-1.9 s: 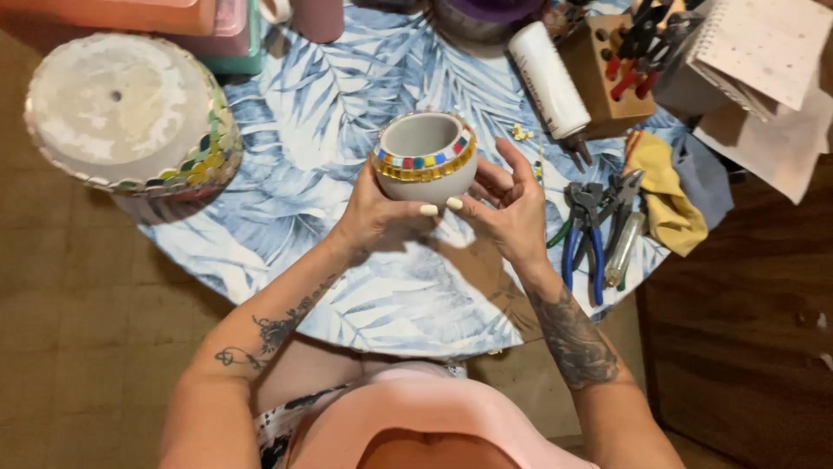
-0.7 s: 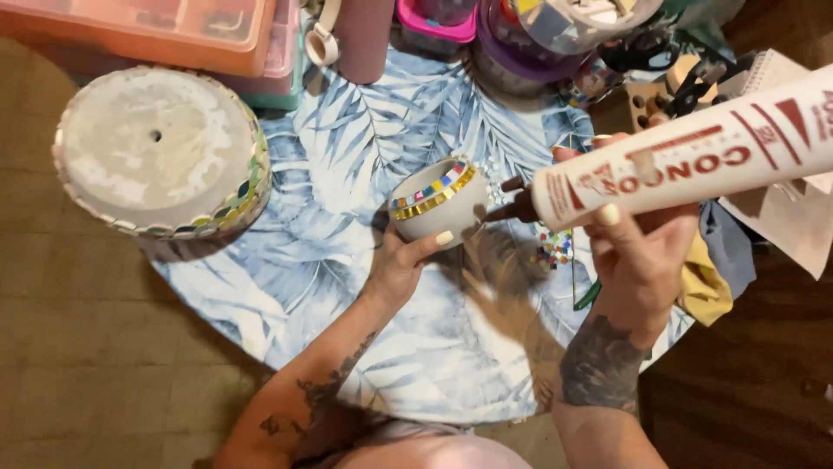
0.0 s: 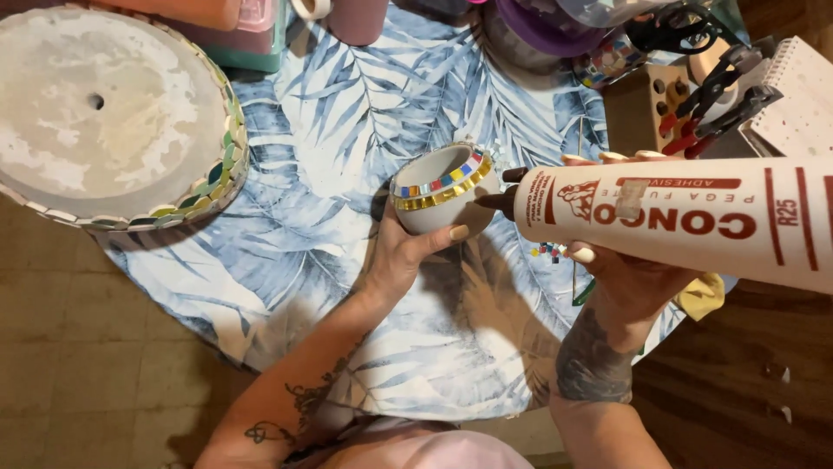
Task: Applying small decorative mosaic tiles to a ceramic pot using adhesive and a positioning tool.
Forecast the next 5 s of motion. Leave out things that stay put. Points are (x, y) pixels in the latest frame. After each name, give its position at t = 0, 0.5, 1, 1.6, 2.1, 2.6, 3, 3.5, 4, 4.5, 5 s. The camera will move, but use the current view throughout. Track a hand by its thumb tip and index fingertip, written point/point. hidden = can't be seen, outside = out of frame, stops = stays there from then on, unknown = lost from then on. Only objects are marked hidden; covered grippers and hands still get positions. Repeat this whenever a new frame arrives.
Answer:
small grey pot with mosaic rim: (442, 194) (441, 197) (446, 197) (449, 196) (450, 195) (455, 194) (457, 195) (454, 197) (448, 196) (440, 203) (425, 199)
white Congo glue bottle: (677, 212) (670, 217) (669, 213) (666, 208) (679, 169) (694, 147) (674, 133) (566, 90) (548, 102) stops
left hand: (459, 232)/(443, 173) (457, 232)/(441, 175) (466, 233)/(445, 176) (464, 232)/(446, 173) (463, 230)/(450, 174) (460, 229)/(446, 177) (460, 226)/(447, 180) (454, 231)/(436, 180) (457, 232)/(432, 172) (472, 244)/(430, 188) (455, 234)/(418, 180)
right hand: (598, 242)/(661, 167) (588, 206)/(568, 204) (562, 203)/(573, 165) (553, 206)/(586, 188) (693, 203)/(639, 142) (599, 186)/(677, 136) (595, 169)/(663, 122) (590, 147)/(651, 89) (554, 167)/(553, 156) (512, 193)/(518, 185) (532, 177)/(538, 161)

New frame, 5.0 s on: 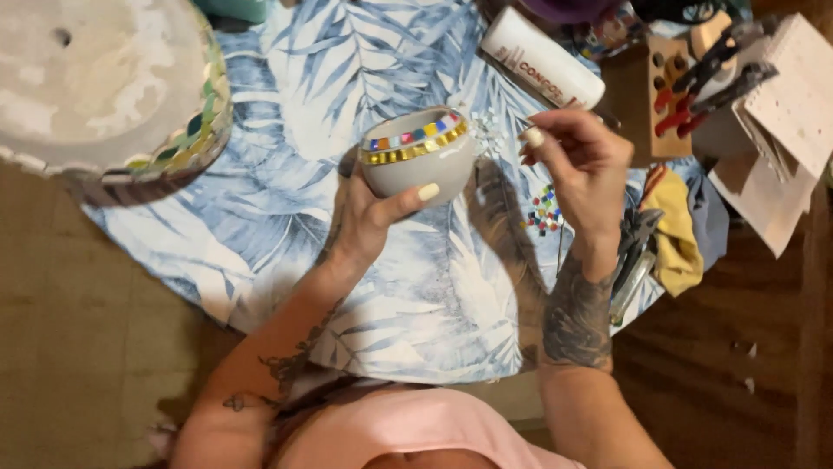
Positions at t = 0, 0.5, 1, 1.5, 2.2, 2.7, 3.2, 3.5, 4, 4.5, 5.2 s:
small grey pot with mosaic rim: (416, 158) (439, 155) (443, 164) (440, 168) (434, 162) (431, 162) (430, 162) (430, 162) (433, 161) (442, 167) (451, 173)
long thin wooden stick: hidden (583, 160) (583, 160) (567, 307) (540, 292) (539, 292) (530, 298) (529, 299) (531, 301) (548, 299) (560, 299)
left hand: (446, 193)/(410, 139) (455, 199)/(431, 140) (461, 211)/(439, 151) (461, 210)/(430, 149) (453, 204)/(422, 136) (449, 204)/(415, 133) (450, 206)/(416, 134) (450, 207)/(415, 133) (451, 206)/(418, 135) (456, 212)/(431, 142) (456, 222)/(440, 150)
right hand: (526, 140)/(533, 123) (560, 214)/(563, 212) (575, 288)/(584, 291) (530, 242)/(545, 235) (487, 225)/(498, 227) (487, 224)/(497, 227) (476, 229)/(486, 231) (470, 230)/(480, 233) (470, 231)/(482, 232) (491, 237)/(501, 236) (511, 233)/(519, 233)

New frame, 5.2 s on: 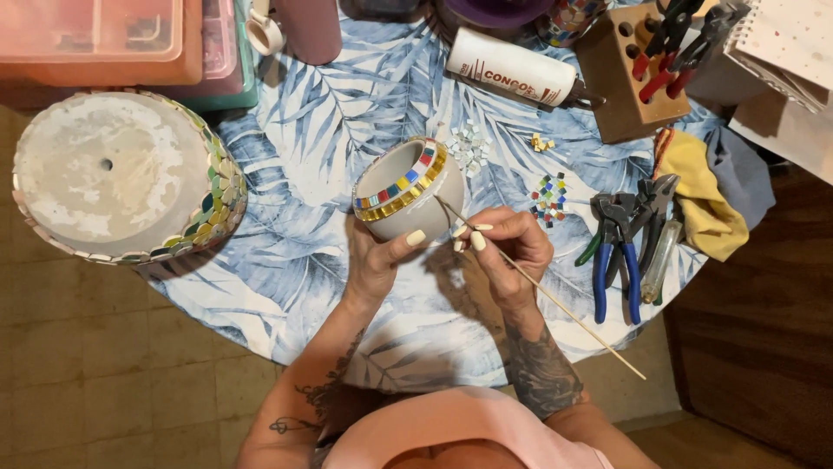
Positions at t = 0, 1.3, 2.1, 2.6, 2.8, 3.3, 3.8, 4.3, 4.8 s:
small grey pot with mosaic rim: (409, 193) (416, 205) (418, 209) (418, 212) (419, 212) (417, 211) (409, 202) (383, 203) (386, 203)
long thin wooden stick: (539, 287) (555, 272) (564, 266) (565, 263) (567, 261) (557, 268) (600, 208) (569, 183) (569, 183)
left hand: (418, 235)/(400, 174) (413, 255)/(393, 183) (412, 267)/(392, 187) (411, 270)/(392, 189) (411, 274)/(390, 189) (413, 269)/(394, 191) (406, 248)/(396, 181) (391, 236)/(365, 181) (398, 238)/(360, 193)
right hand: (474, 234)/(483, 233) (504, 233)/(512, 229) (509, 230)/(512, 231) (514, 225)/(517, 228) (518, 222)/(517, 228) (514, 232)/(510, 242) (603, 191)/(592, 218) (475, 249)/(473, 229) (460, 241)/(467, 232)

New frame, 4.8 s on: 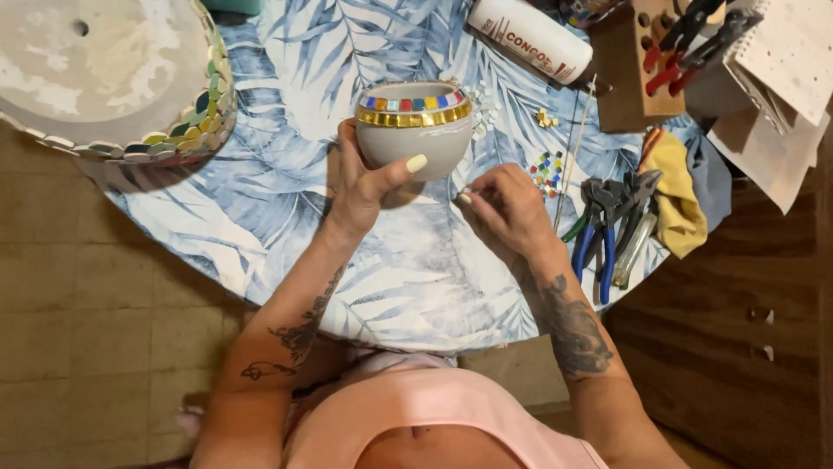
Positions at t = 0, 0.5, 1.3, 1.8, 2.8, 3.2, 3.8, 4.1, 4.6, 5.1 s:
small square mirror tile: (466, 191) (468, 197) (470, 206) (484, 159) (444, 144) (446, 142) (445, 140) (445, 140) (444, 141) (442, 151)
left hand: (423, 170)/(383, 118) (423, 165)/(383, 117) (428, 164)/(389, 116) (441, 173)/(380, 117) (448, 175)/(391, 122) (451, 181)/(394, 122) stops
right hand: (467, 195)/(475, 187) (468, 205)/(473, 186) (469, 220)/(475, 196) (485, 168)/(501, 145) (455, 153)/(460, 154) (451, 145)/(455, 147) (449, 143)/(454, 148) (450, 144)/(453, 147) (449, 146)/(455, 149) (483, 194)/(442, 156)

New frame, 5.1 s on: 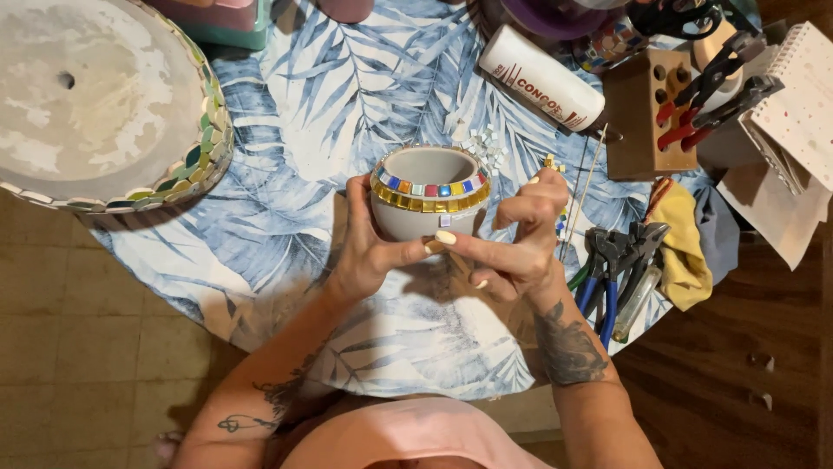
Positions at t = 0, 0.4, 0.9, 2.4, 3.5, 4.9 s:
small square mirror tile: (444, 220) (443, 221) (442, 220) (439, 214) (428, 206) (425, 205)
small square mirror tile: hidden hidden hidden hidden (518, 159) (491, 196)
left hand: (446, 256)/(398, 179) (447, 257)/(396, 179) (445, 257)/(396, 179) (443, 248)/(393, 183) (427, 243)/(379, 180) (430, 240)/(381, 180)
right hand: (484, 289)/(443, 240) (471, 285)/(440, 230) (469, 283)/(441, 228) (477, 189)/(483, 181) (524, 152)/(521, 150) (500, 208)/(508, 195)

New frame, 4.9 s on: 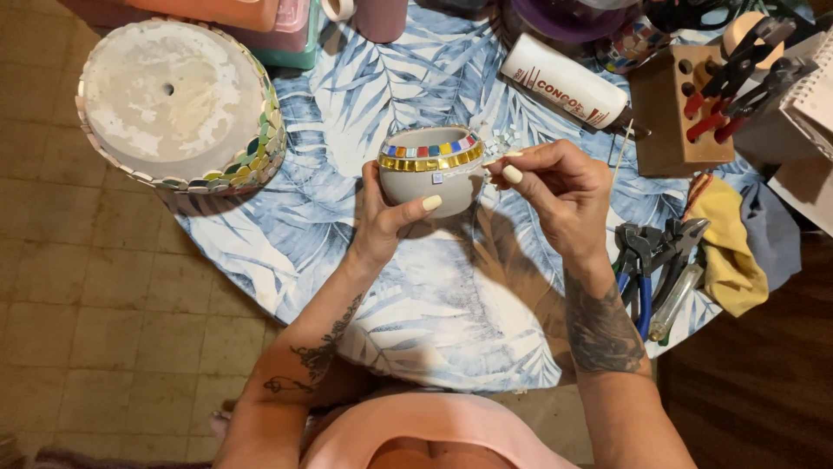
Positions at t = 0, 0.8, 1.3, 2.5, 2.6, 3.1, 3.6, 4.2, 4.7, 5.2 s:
small square mirror tile: (437, 179) (441, 183) (443, 185) (448, 190) (448, 190) (448, 189) (448, 190) stops
small square mirror tile: (492, 163) (467, 184) (453, 184) (455, 186) stops
left hand: (440, 206)/(400, 159) (437, 208)/(401, 159) (442, 216)/(406, 162) (445, 221)/(406, 166) stops
right hand: (501, 174)/(507, 162) (471, 187)/(477, 175) (458, 189)/(471, 170) (458, 188)/(465, 185) (458, 189)/(466, 185) (458, 189)/(467, 185) (456, 189)/(466, 186) (459, 189)/(468, 185) (481, 221)/(475, 209) (481, 214)/(463, 204)

